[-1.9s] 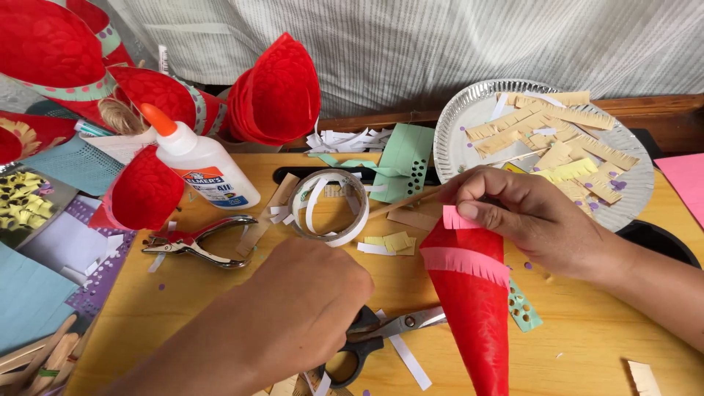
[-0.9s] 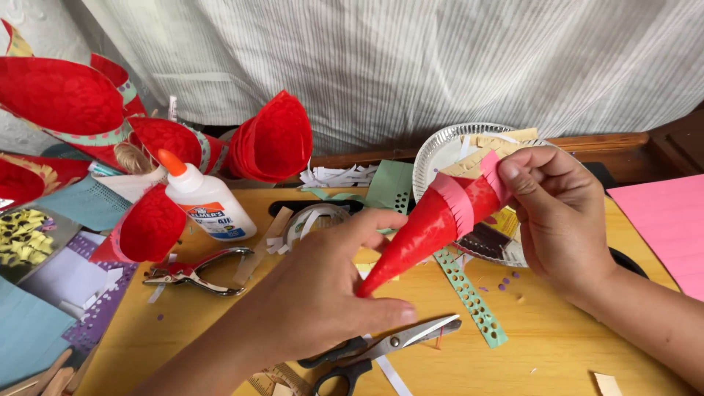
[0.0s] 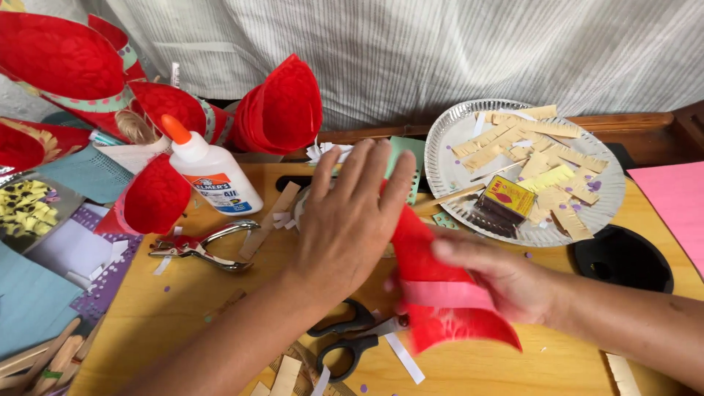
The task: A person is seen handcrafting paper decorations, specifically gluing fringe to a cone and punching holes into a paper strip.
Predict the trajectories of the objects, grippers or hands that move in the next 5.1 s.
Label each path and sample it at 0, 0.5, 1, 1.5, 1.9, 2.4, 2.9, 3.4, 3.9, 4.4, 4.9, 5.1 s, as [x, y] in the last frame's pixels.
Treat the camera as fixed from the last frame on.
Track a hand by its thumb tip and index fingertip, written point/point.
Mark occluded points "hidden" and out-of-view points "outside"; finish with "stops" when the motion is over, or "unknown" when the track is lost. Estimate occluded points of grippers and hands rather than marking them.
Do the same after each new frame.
red paper cone with pink fringe: [438, 288] [484, 209] [499, 200] [549, 207] [526, 199] [533, 215] [514, 224] [535, 210] [508, 283] [513, 290] [515, 257] [511, 237]
black-handled scissors: [365, 334] [389, 325] [387, 324] [393, 315] [366, 310] [361, 279] [384, 292] [364, 290] [350, 268] [353, 274] [357, 278] [365, 290]
left hand: [384, 193]/[403, 155] [346, 336]/[339, 310] [345, 352]/[329, 334] [368, 314]/[371, 310] [353, 359]/[356, 259] [349, 362]/[352, 278] [341, 358]/[372, 273] [327, 354]/[345, 248] [326, 325]/[330, 233] [329, 328]/[334, 240] [349, 345]/[347, 271] [356, 355]/[353, 287]
right hand: [438, 250]/[389, 245] [515, 151]/[479, 166] [539, 148]/[502, 146] [563, 140]/[499, 129] [560, 143]/[523, 153] [566, 164]/[556, 147] [544, 182]/[534, 162] [569, 165]/[558, 145] [494, 263]/[433, 242] [484, 275]/[457, 275] [507, 195]/[482, 162] [527, 168]/[509, 143]

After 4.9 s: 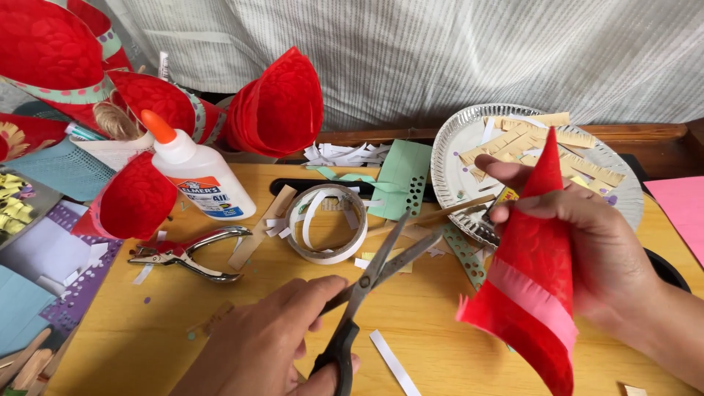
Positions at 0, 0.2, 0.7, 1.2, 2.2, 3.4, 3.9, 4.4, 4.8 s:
red paper cone with pink fringe: [530, 277] [525, 255] [523, 261] [518, 262] [515, 267] [513, 265] [520, 248] [525, 243] [528, 243]
black-handled scissors: [357, 295] [368, 307] [386, 321] [386, 317] [384, 317] [384, 316] [345, 309] [363, 335] [367, 343]
left hand: [346, 368]/[346, 285] [354, 378]/[351, 302] [346, 384]/[368, 313] [334, 391]/[367, 309] [336, 385]/[366, 307] [336, 370]/[371, 311] [304, 387]/[317, 281] [319, 383]/[336, 306] [327, 389]/[337, 330]
right hand: [523, 210]/[496, 173] [546, 182]/[526, 154] [545, 186]/[552, 169] [538, 189]/[544, 173] [533, 193]/[539, 174] [531, 193]/[532, 174] [554, 168]/[555, 157] [580, 150]/[556, 157] [604, 149]/[575, 163]

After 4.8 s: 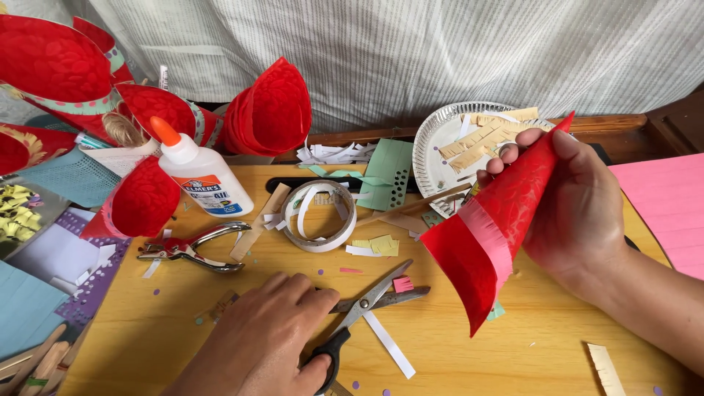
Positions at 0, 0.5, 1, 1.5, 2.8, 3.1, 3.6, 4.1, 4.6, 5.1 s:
red paper cone with pink fringe: [493, 220] [480, 247] [402, 277] [409, 247] [406, 287] [404, 294] [391, 270] [405, 240] [399, 292] [446, 322]
black-handled scissors: [354, 312] [301, 342] stops
left hand: [322, 362]/[329, 309] [427, 279]/[420, 285] [365, 218]/[362, 229] [350, 208]/[341, 238] [344, 243]/[334, 264] [356, 259]/[345, 266] [336, 213]/[331, 220] [345, 229]/[319, 250] [357, 247]/[341, 284] [416, 270]/[398, 317]
right hand: [551, 134]/[526, 147] [557, 149]/[517, 155] [609, 144]/[446, 200] [442, 307]/[422, 272] [464, 354]/[419, 323] [451, 363]/[432, 339] [445, 340]/[425, 321] [439, 324]/[419, 281] [486, 277]/[380, 250] [432, 277]/[420, 266]

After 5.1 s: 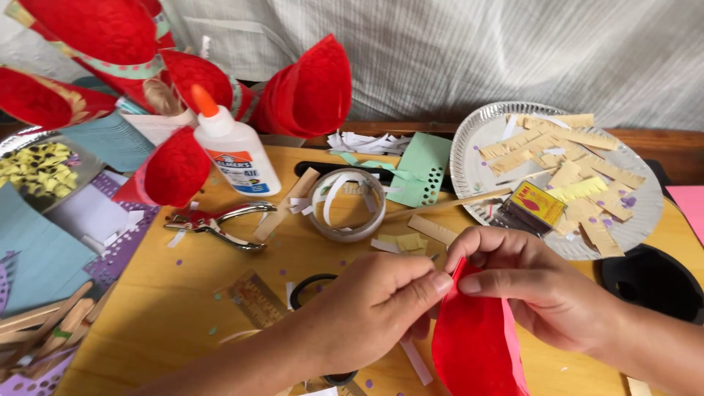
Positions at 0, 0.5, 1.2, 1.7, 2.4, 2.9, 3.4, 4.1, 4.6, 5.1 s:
red paper cone with pink fringe: [475, 335] [491, 321] [497, 250] [489, 255] [493, 260] [492, 260] [493, 263] stops
left hand: [450, 277]/[424, 324] [444, 296]/[441, 300] [427, 296]/[426, 288] [433, 304]/[431, 293] [429, 308]/[424, 297] stops
right hand: [463, 285]/[450, 272] [483, 260]/[482, 248] [556, 194]/[567, 175] [543, 204]/[537, 193] [541, 215]/[539, 205] [541, 213]/[531, 206] [548, 217]/[535, 208] [544, 219]/[534, 209] [563, 209]/[548, 208] [566, 213]/[539, 206]

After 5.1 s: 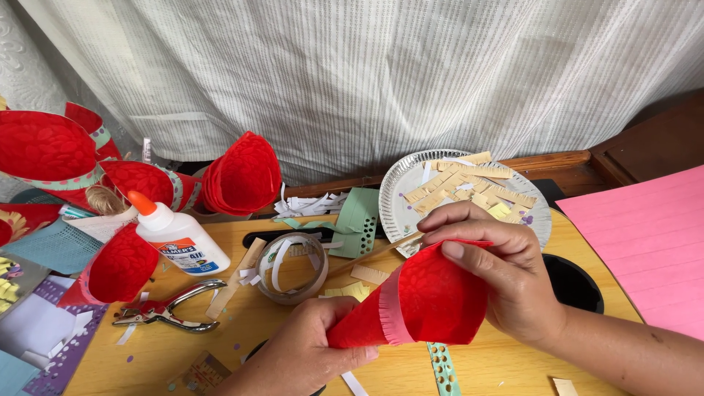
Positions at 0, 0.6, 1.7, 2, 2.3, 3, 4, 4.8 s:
red paper cone with pink fringe: [416, 299] [414, 301] [410, 283] [407, 279] [407, 279] [390, 345] [467, 224] [447, 222]
black-handled scissors: [336, 361] [336, 361] [336, 361] [336, 361] [336, 361] [336, 361] [331, 357] [320, 363]
left hand: [373, 350]/[368, 342] [375, 350]/[370, 340] [380, 350]/[379, 315] [383, 345]/[391, 311] [383, 343]/[387, 319] [321, 297]/[337, 232] outside/[293, 384] outside
right hand: [448, 246]/[428, 243] [434, 257]/[427, 243] [457, 209]/[420, 223] [459, 201]/[417, 217] [472, 193]/[412, 217] [390, 335]/[340, 301] [482, 187]/[433, 169] [464, 162]/[435, 151]

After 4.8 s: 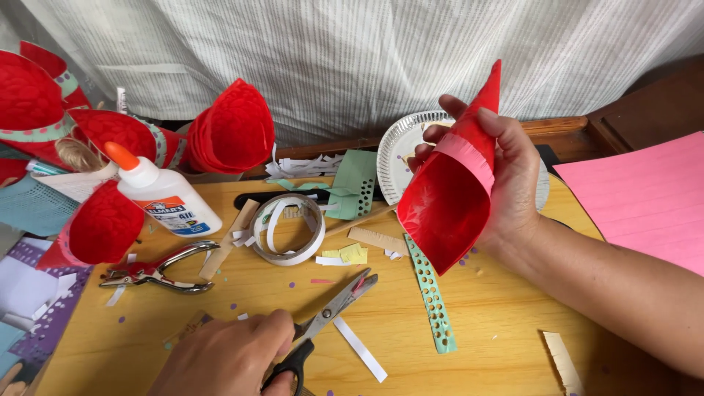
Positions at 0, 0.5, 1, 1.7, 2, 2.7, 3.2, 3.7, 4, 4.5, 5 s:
red paper cone with pink fringe: [453, 181] [354, 138] [412, 79] [344, 288] [347, 253] [328, 181] [329, 185] [351, 253] [358, 254] [350, 234] [353, 256]
black-handled scissors: [316, 323] [309, 337] stops
left hand: [280, 377]/[268, 356] [303, 299]/[284, 254] [383, 176]/[376, 194] [317, 222]/[327, 220] [310, 224]/[289, 166] [297, 227]/[285, 240] [308, 232]/[287, 261] [299, 213]/[281, 207] [290, 201]/[288, 203] [301, 200]/[293, 209] [291, 195]/[288, 203]
right hand: [476, 116]/[443, 105] [382, 56]/[350, 39] outside [446, 158]/[400, 64] [341, 240]/[348, 237] [351, 212]/[355, 233] [340, 232]/[333, 229] [335, 219]/[344, 207] [323, 204]/[319, 192] [321, 201]/[316, 187] [346, 109]/[339, 172]

